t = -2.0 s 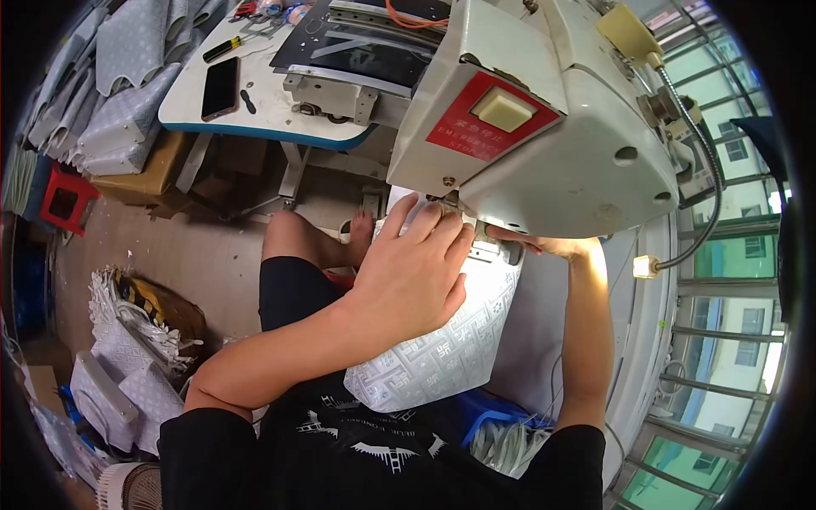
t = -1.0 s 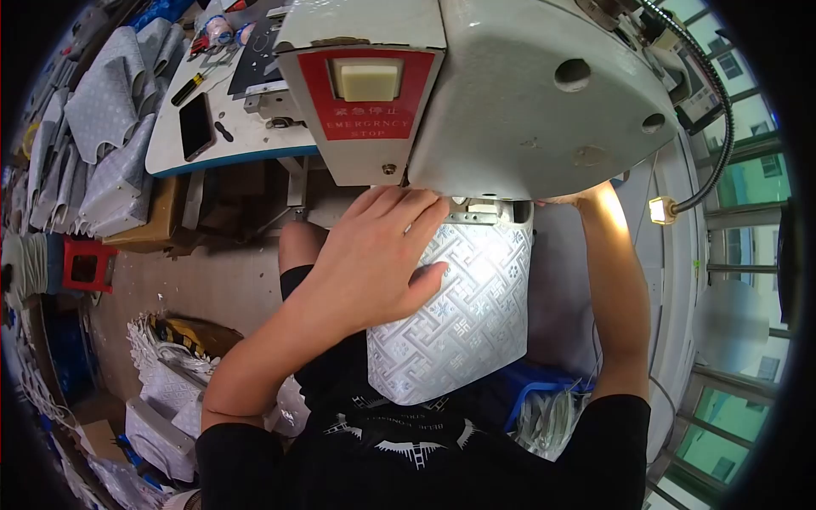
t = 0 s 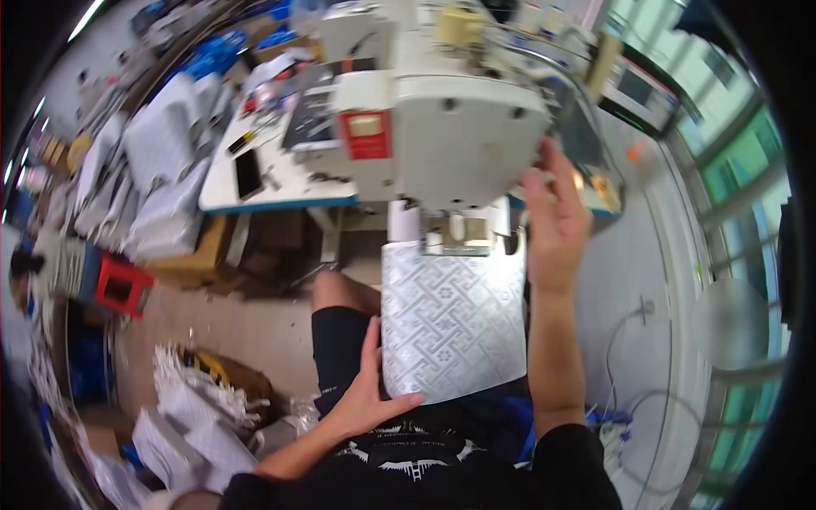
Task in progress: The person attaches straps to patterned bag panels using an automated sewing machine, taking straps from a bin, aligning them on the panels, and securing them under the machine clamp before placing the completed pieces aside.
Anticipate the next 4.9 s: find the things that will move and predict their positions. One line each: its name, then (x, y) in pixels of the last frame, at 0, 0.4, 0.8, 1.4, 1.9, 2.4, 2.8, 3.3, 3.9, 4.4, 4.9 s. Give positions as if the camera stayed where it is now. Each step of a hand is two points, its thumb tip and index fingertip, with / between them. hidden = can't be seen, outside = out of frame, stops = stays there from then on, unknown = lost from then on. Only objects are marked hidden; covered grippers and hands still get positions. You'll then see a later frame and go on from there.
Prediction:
silver-white patterned bag: (453, 319) (454, 320) (456, 321) (470, 355) (510, 356) (505, 353) (496, 351) (482, 348) (268, 321) (223, 321) (320, 340)
white bag strap: hidden hidden hidden (545, 231) (544, 268) (545, 289) (504, 256) (430, 251) (358, 246) (244, 219) hidden
small black thread snips: (565, 187) (565, 187) (565, 187) (565, 187) (570, 194) (575, 200) (543, 271) (519, 252) (556, 184) stops
right hand: (527, 179)/(536, 140) (569, 186)/(546, 144) (527, 253)/(519, 241) (582, 185)/(581, 178) (568, 182)/(568, 175) (568, 186)/(571, 177) (536, 273)/(538, 270) (512, 254)/(519, 249) (554, 187)/(556, 180) (529, 287)/(529, 276) (354, 333)/(348, 302)

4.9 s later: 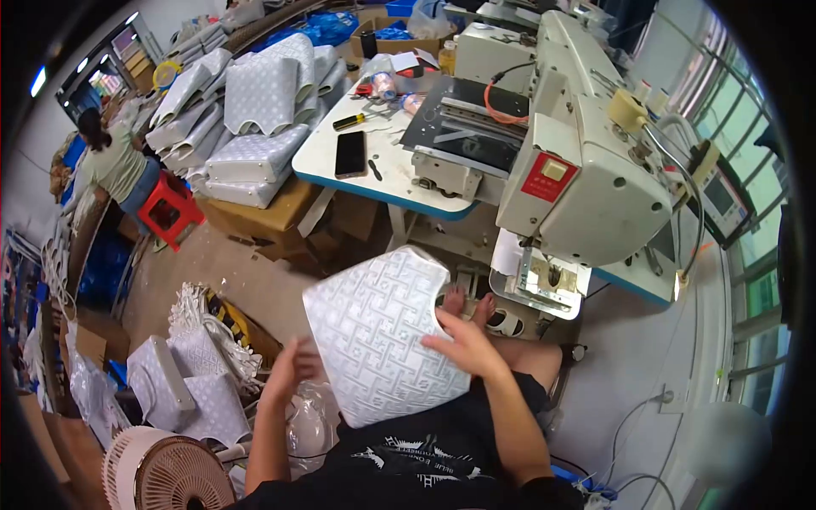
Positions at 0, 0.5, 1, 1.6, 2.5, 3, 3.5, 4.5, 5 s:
silver-white patterned bag: (385, 338) (408, 350) (428, 338) (458, 361) (434, 319) (453, 307) (519, 339) (519, 380) (524, 384)
left hand: (294, 340)/(314, 342) (388, 309)/(374, 280) (430, 300)/(415, 268) (424, 345)/(421, 328) (492, 349)/(481, 323) (460, 279)/(442, 242) (471, 342)/(462, 302) (491, 370)/(498, 326) (523, 384)/(551, 346)
right hand: (422, 342)/(424, 310) (439, 352)/(435, 347) (469, 368)/(479, 347) (481, 342)/(492, 326) (497, 392)/(496, 376) (520, 413)/(520, 395) (563, 394)/(584, 360) (586, 460)/(611, 439) outside

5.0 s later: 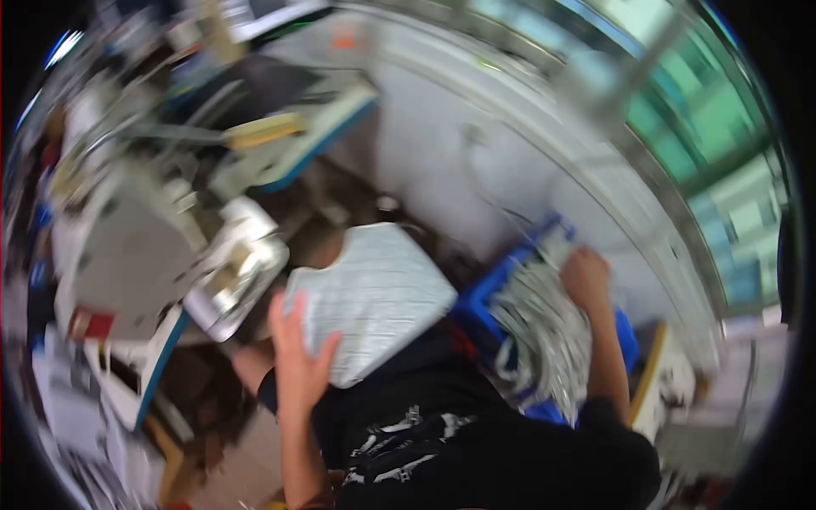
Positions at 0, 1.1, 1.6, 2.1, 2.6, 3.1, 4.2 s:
white bag strap: hidden (559, 227) (375, 238) (291, 242) (239, 234) (254, 262) (231, 190)
left hand: (334, 335)/(301, 295) (340, 358)/(310, 311) (450, 377)/(462, 338) (360, 387)/(371, 370) (261, 273)/(289, 266) (268, 287)/(302, 282) (266, 298)/(292, 296)
right hand: (564, 273)/(572, 270) (580, 221)/(573, 225) (351, 181)/(329, 182) (243, 107)/(237, 113) (242, 231)/(224, 216) (240, 281)/(235, 280) (255, 245)/(240, 247)

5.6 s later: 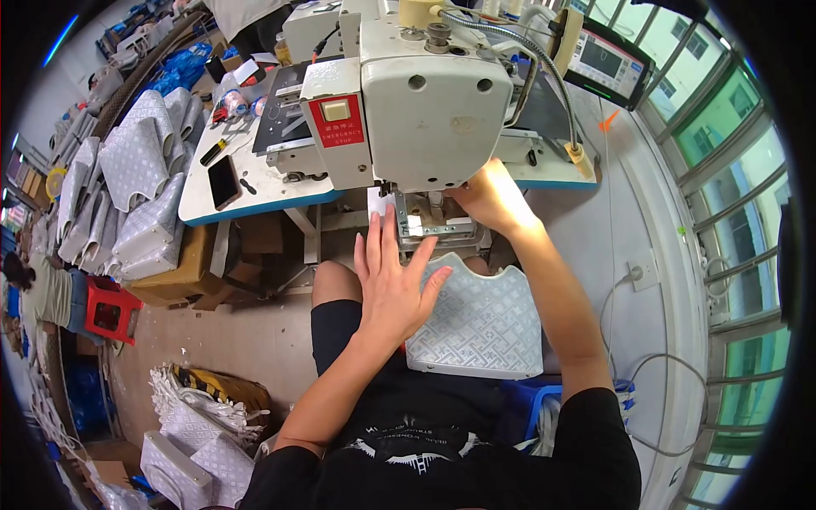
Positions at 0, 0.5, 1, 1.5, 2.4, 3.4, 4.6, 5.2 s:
silver-white patterned bag: (477, 321) (477, 321) (477, 321) (477, 321) (477, 321) (469, 336) (412, 348) (406, 313)
left hand: (446, 270)/(429, 239) (450, 266)/(428, 241) (453, 259)/(431, 237) (457, 252)/(437, 223) (459, 253)/(429, 219) (451, 260)/(427, 238) (397, 309)/(369, 298) (391, 245)/(359, 236)
right hand: (446, 188)/(441, 173) (453, 186)/(445, 168) (456, 183)/(445, 165) (461, 185)/(451, 170) (458, 186)/(448, 171) (464, 289)/(473, 283) (473, 296)/(473, 298) (475, 239)/(486, 228)

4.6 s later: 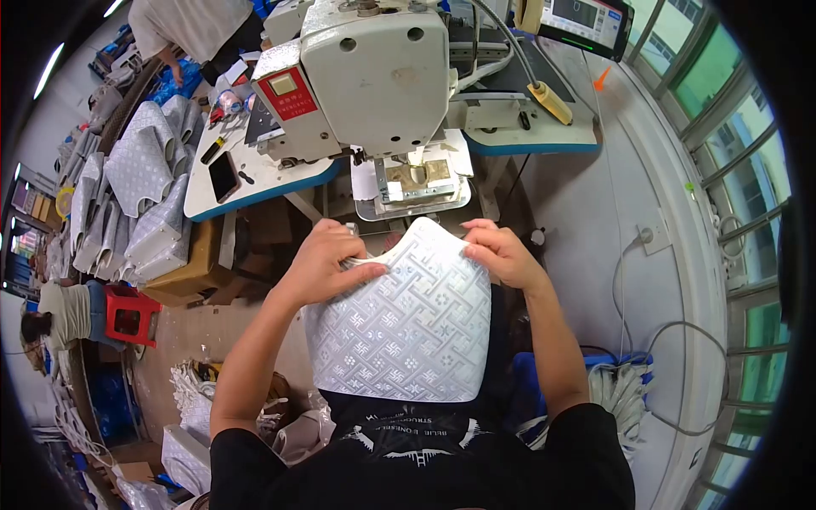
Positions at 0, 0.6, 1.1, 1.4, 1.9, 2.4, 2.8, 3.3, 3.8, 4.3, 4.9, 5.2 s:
silver-white patterned bag: (402, 316) (388, 274) (389, 268) (395, 266) (395, 268) (399, 266) (394, 270) (388, 263) (388, 266) (391, 273) (394, 264) (394, 262)
left hand: (382, 276)/(355, 268) (373, 213)/(343, 208) (375, 215)/(344, 208) (367, 211)/(342, 214) (369, 209)/(344, 214) (367, 209)/(345, 215) (371, 212)/(346, 214) (372, 204)/(340, 212) (364, 199)/(341, 210) (371, 209)/(344, 215) stops
right hand: (463, 260)/(465, 263) (459, 201)/(471, 189) (470, 201)/(480, 188) (469, 194)/(478, 182) (470, 193)/(477, 182) (472, 197)/(476, 194) (466, 192)/(468, 205) (463, 190)/(474, 210) (466, 186)/(469, 205) (467, 186)/(458, 196) (463, 184)/(470, 207) (467, 187)/(470, 206)

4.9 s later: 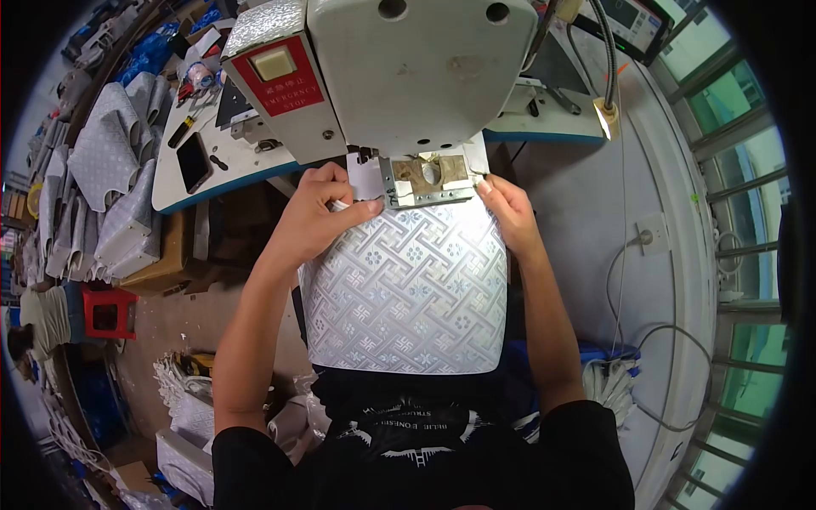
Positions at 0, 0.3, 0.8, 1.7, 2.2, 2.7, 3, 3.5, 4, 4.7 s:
silver-white patterned bag: (408, 287) (407, 285) (408, 285) (413, 284) (414, 284) (411, 283) (413, 280) (405, 284) (402, 288) (388, 290)
left hand: (377, 214)/(337, 221) (380, 215)/(339, 222) (379, 232)/(359, 192) (449, 207)/(424, 165) (435, 219)/(427, 183) (440, 224)/(432, 183) (451, 232)/(432, 180) (430, 214)/(409, 173) (401, 202)/(401, 175) (441, 236)/(423, 197)
right hand: (478, 183)/(483, 208) (480, 186)/(482, 207) (496, 161)/(503, 160) (451, 147)/(432, 132) (442, 162)/(434, 149) (455, 143)/(445, 125) (444, 136)/(434, 111) (432, 157)/(429, 143) (430, 156)/(425, 136) (438, 160)/(426, 136)

